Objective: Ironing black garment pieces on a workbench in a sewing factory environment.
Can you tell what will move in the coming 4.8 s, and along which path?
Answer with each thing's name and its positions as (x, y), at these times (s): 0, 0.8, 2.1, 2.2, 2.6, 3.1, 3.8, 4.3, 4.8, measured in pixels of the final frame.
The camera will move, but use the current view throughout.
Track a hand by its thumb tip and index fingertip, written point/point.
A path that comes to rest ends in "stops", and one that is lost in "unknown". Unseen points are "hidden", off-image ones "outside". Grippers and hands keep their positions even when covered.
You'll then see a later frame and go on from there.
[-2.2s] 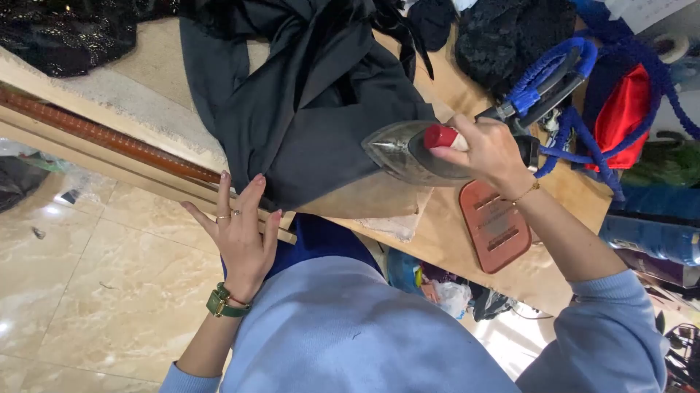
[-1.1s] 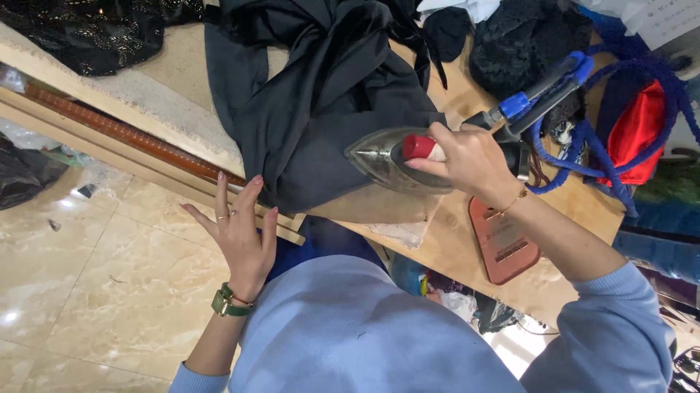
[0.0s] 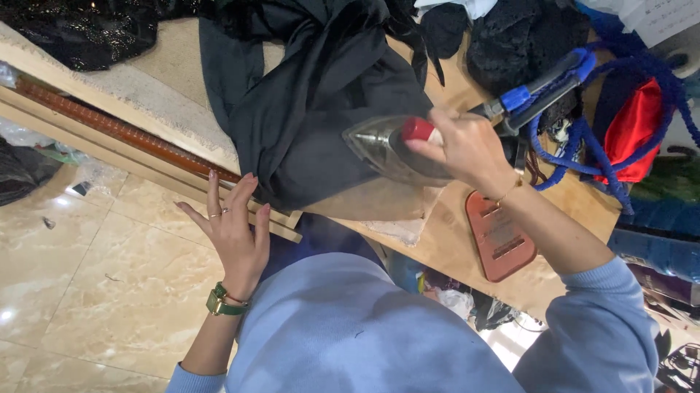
steam iron with red handle: (421, 148) (406, 145) (536, 246) stops
black satin garment with velvet trim: (312, 93) (312, 93) hidden hidden (354, 74) (342, 70) (311, 30) (346, 74) (349, 91)
left hand: (266, 198)/(257, 179) (300, 208)/(294, 191) unknown
right hand: (409, 149)/(436, 132) (388, 151)/(413, 127) (543, 225)/(555, 206) (533, 213)/(555, 198) (435, 163)/(444, 138) (413, 119)/(395, 98) outside (459, 138)/(457, 124) (449, 161)/(448, 143)

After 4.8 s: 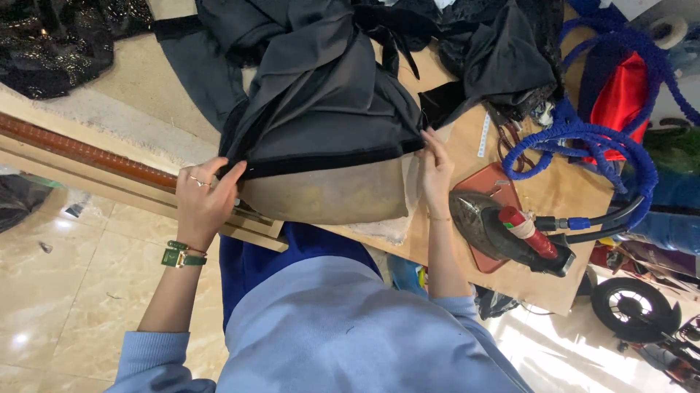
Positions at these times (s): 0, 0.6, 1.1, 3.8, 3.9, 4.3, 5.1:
black satin garment with velvet trim: (312, 87) (309, 86) (313, 86) (312, 88) (314, 89) (311, 106) (312, 101)
left hand: (230, 174)/(245, 166) (298, 194)/(289, 157) (310, 197)/(296, 158) unknown
right hand: (428, 151)/(425, 132) (382, 152)/(388, 122) (392, 144)/(401, 117) (521, 87)/(520, 73) (505, 98)/(502, 82) (423, 173)/(417, 164) (379, 172)/(378, 138)

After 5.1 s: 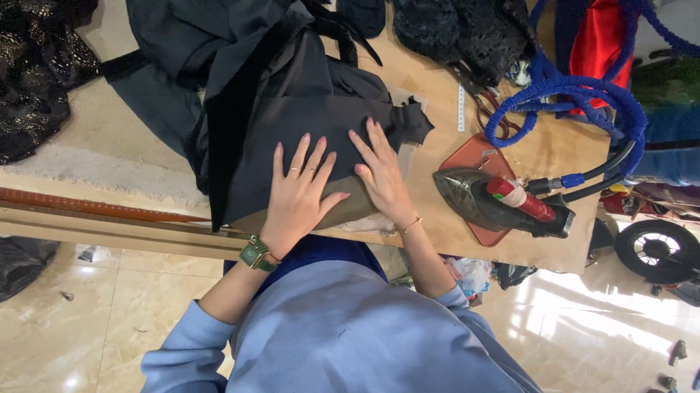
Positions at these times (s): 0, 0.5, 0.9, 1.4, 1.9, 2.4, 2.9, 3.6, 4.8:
steam iron with red handle: (501, 203) (501, 203) (495, 198) (402, 178) (301, 173) (365, 170) (304, 175) (282, 180) (321, 167)
black satin garment with velvet trim: (279, 109) (272, 96) stops
left hand: (352, 192)/(335, 154) (371, 182)/(363, 135) (349, 191)/(335, 146) (281, 207)/(251, 174) (232, 202)/(218, 181) (188, 211)/(180, 205) (188, 212)/(186, 209) (214, 218)/(208, 218) (216, 215)/(209, 216)
right hand: (356, 168)/(351, 134) (466, 176)/(491, 149) (490, 204)/(511, 186) (403, 182)/(418, 152) (292, 183)/(318, 153) (367, 176)/(399, 151) (296, 180)/(325, 151) (275, 193)/(298, 158) (325, 164)/(352, 135)

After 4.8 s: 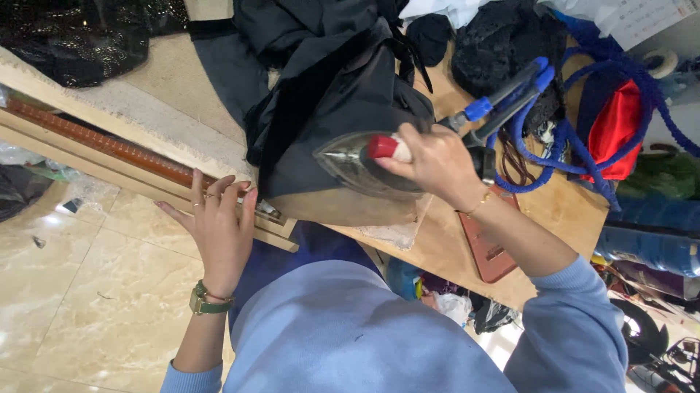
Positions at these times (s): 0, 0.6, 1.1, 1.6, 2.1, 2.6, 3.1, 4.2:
steam iron with red handle: (394, 163) (483, 210) (512, 240) (534, 244) stops
black satin garment with velvet trim: (323, 93) (323, 93) (323, 93) (330, 85) (322, 89) (315, 80) (274, 78) (315, 65)
left hand: (255, 189)/(247, 189) (268, 190)/(255, 192) (395, 150)/(384, 146) (632, 90)/(656, 56) (386, 171)/(388, 145) (366, 144)/(371, 129) (150, 82)/(157, 110) (241, 111)/(247, 96)
right hand: (378, 165)/(407, 146) (495, 197)/(500, 200) (521, 226)/(523, 232) (512, 208)/(517, 192) (425, 155)/(422, 135) (419, 104)/(414, 90) (348, 147)/(354, 137) (437, 109)/(441, 102)

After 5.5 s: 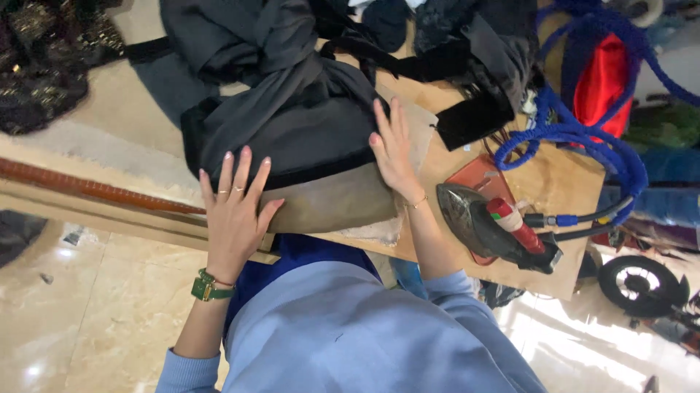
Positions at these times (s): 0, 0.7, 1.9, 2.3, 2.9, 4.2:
black satin garment with velvet trim: (279, 93) (280, 82) (301, 93) (288, 88) (284, 91) (279, 104)
right hand: (378, 132)/(380, 104) (523, 83)/(521, 85) (511, 103)/(517, 113) (433, 43)/(444, 58) (423, 55)/(427, 59) (369, 169)/(370, 128)

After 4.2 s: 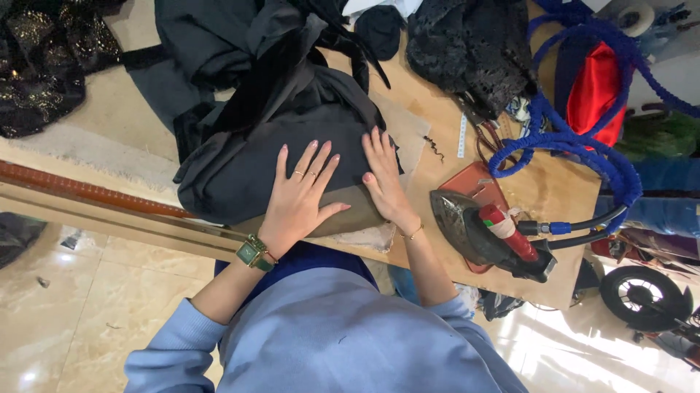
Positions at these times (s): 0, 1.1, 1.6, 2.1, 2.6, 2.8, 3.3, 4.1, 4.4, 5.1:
steam iron with red handle: (489, 233) (474, 231) (346, 193) (169, 225) (355, 185) (335, 186) (121, 232) (359, 174) (222, 202) (373, 172)
left hand: (351, 204)/(341, 155) (340, 209)/(325, 162) (281, 215)/(252, 178) (222, 205)/(199, 173) (199, 211)/(187, 189) (194, 211)/(184, 191) (175, 219)/(165, 191) (193, 204)/(189, 185) (182, 212)/(178, 188) (183, 207)/(176, 189)
right hand: (362, 174)/(363, 134) (471, 233)/(495, 220) (375, 179)/(401, 156) (264, 200)/(289, 169) (393, 169)/(417, 146) (379, 176)/(405, 151) (231, 213)/(255, 175) (392, 165)/(414, 140) (274, 210)/(292, 163) (396, 164)/(420, 141)

